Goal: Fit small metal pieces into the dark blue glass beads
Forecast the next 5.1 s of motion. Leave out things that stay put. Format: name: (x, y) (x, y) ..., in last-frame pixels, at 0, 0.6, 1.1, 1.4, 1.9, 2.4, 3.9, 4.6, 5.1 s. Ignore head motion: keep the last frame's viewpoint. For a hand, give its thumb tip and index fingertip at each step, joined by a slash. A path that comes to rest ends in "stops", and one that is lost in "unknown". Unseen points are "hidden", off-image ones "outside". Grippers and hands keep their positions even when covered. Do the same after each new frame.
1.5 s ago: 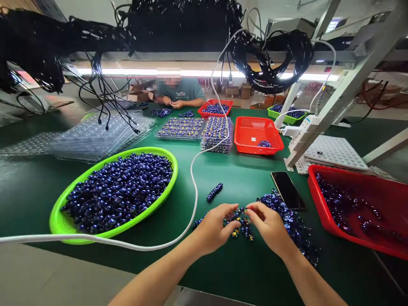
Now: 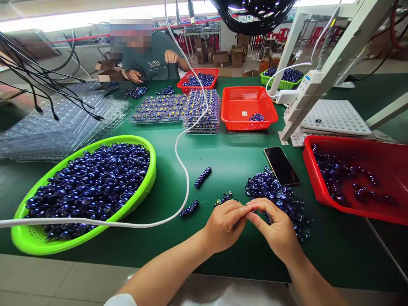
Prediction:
short stack of dark blue beads: (189, 209) (189, 209) (189, 209) (191, 209) (194, 206) (197, 204) stops
blue bead with small metal piece: hidden (251, 216) (258, 217) (254, 218) (250, 221) (250, 216) (249, 212) (248, 206) (243, 214)
dark blue bead shell: hidden hidden hidden hidden (210, 207) (249, 194) (249, 210) (248, 205) (241, 209)
left hand: (246, 216)/(256, 209) (247, 217)/(255, 212) (195, 216)/(196, 201) (185, 214)/(187, 211) (212, 213)/(209, 207) (250, 201)/(250, 191) (251, 216)/(252, 210) (249, 211)/(251, 206) (243, 212)/(244, 209)
right hand: (249, 213)/(248, 211) (256, 213)/(251, 210) (259, 217)/(260, 221) (255, 218)/(257, 223) (253, 221)/(252, 224) (256, 219)/(253, 218) (253, 212)/(253, 216) (252, 210)/(250, 211) (251, 218)/(249, 213)

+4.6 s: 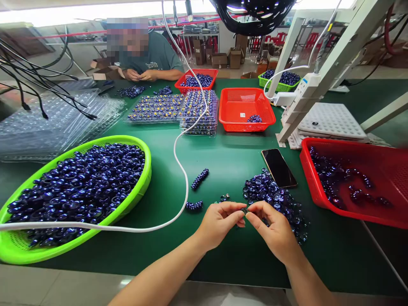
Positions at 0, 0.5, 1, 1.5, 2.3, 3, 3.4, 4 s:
blue bead with small metal piece: (246, 210) (241, 218) (244, 214) (246, 216) stops
dark blue bead shell: (246, 208) (239, 213) hidden hidden (245, 214) (246, 214) (246, 216) (249, 216)
right hand: (250, 214)/(248, 215) (249, 223)/(247, 217) (250, 216)/(249, 220) (252, 218)/(247, 217) stops

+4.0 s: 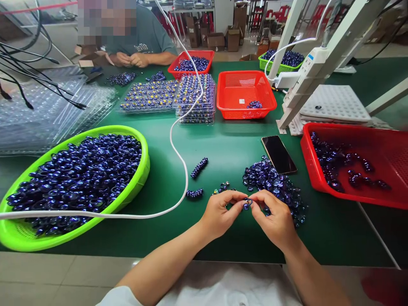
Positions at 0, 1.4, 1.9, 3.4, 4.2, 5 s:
blue bead with small metal piece: (247, 204) (255, 198) (245, 197) (242, 199) (246, 206) (243, 205)
dark blue bead shell: (248, 201) hidden (246, 195) (243, 195) (246, 202) (245, 200)
right hand: (253, 203)/(249, 203) (259, 199)/(259, 198) (251, 202)/(248, 196) (248, 202)/(244, 196) (247, 203)/(242, 200) (250, 203)/(246, 194)

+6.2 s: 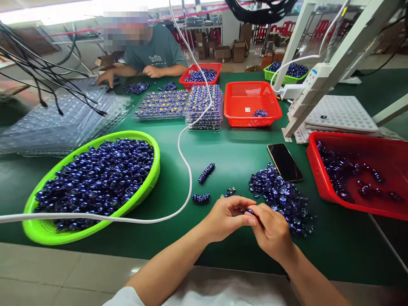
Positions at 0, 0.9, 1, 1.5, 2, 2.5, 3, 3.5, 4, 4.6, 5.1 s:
blue bead with small metal piece: hidden hidden hidden hidden hidden (252, 199) (249, 199) (251, 210) (250, 206) (249, 204) (250, 216)
left hand: (259, 224)/(257, 206) (169, 182)/(168, 173) (218, 200)/(224, 194) (240, 203)/(244, 200) (237, 197)/(240, 198) (236, 198)/(241, 195) (241, 204)/(246, 194) (250, 207)/(251, 204) (252, 205)/(252, 205) (254, 206)/(249, 205) (193, 201)/(197, 190)
right hand: (254, 217)/(247, 211) (277, 201)/(271, 194) (261, 205)/(255, 202) (250, 204)/(248, 206) (243, 206)/(242, 207) (258, 198)/(258, 196) (257, 203)/(255, 200) (261, 213)/(258, 211) (254, 211)/(248, 201) (254, 210)/(251, 205) (257, 218)/(252, 214)

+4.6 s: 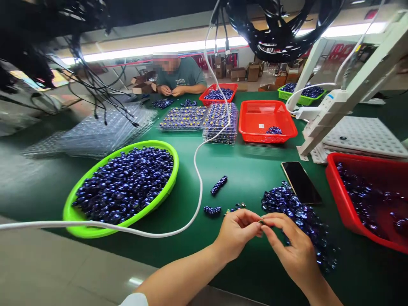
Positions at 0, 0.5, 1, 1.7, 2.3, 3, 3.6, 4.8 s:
blue bead with small metal piece: (261, 223) (262, 235) (259, 234) (273, 228) (269, 226) (267, 225) (267, 222) (262, 224)
dark blue bead shell: hidden hidden hidden (267, 209) (265, 214) (262, 214) (266, 221) (260, 219)
left hand: (267, 225)/(262, 224) (204, 212)/(208, 202) (204, 208)/(206, 201) (273, 217)/(267, 209) (267, 215)/(266, 212) (268, 224)/(266, 212) (268, 228)/(271, 219) (264, 221)/(263, 218)
right hand: (266, 229)/(264, 224) (269, 239)/(265, 234) (266, 237)/(263, 235) (277, 233)/(275, 229) (274, 232)/(271, 229) (273, 230)/(269, 227) (271, 223)/(270, 225) (273, 228)/(270, 221)

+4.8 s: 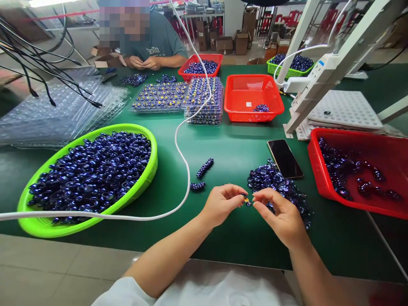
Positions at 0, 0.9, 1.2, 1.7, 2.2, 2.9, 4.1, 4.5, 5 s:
blue bead with small metal piece: (247, 201) (251, 199) (246, 205) (250, 204) (249, 203) (250, 202) (254, 205) stops
dark blue bead shell: (245, 197) (247, 199) (247, 200) (249, 199) (250, 199) (250, 198) (254, 201) stops
left hand: (249, 198)/(248, 195) (250, 204)/(255, 199) (249, 200)/(251, 200) (250, 199)/(251, 197) (250, 200)/(253, 197) (248, 201)/(255, 196) (250, 204)/(258, 197) (252, 203)/(254, 195) (253, 204)/(255, 203)
right hand: (257, 204)/(255, 198) (254, 201)/(254, 203) (257, 206)/(247, 201) (259, 207)/(252, 202) (259, 205)/(252, 198) (259, 203)/(252, 199) (259, 204)/(255, 202) (258, 203)/(255, 204) (258, 203)/(254, 206)

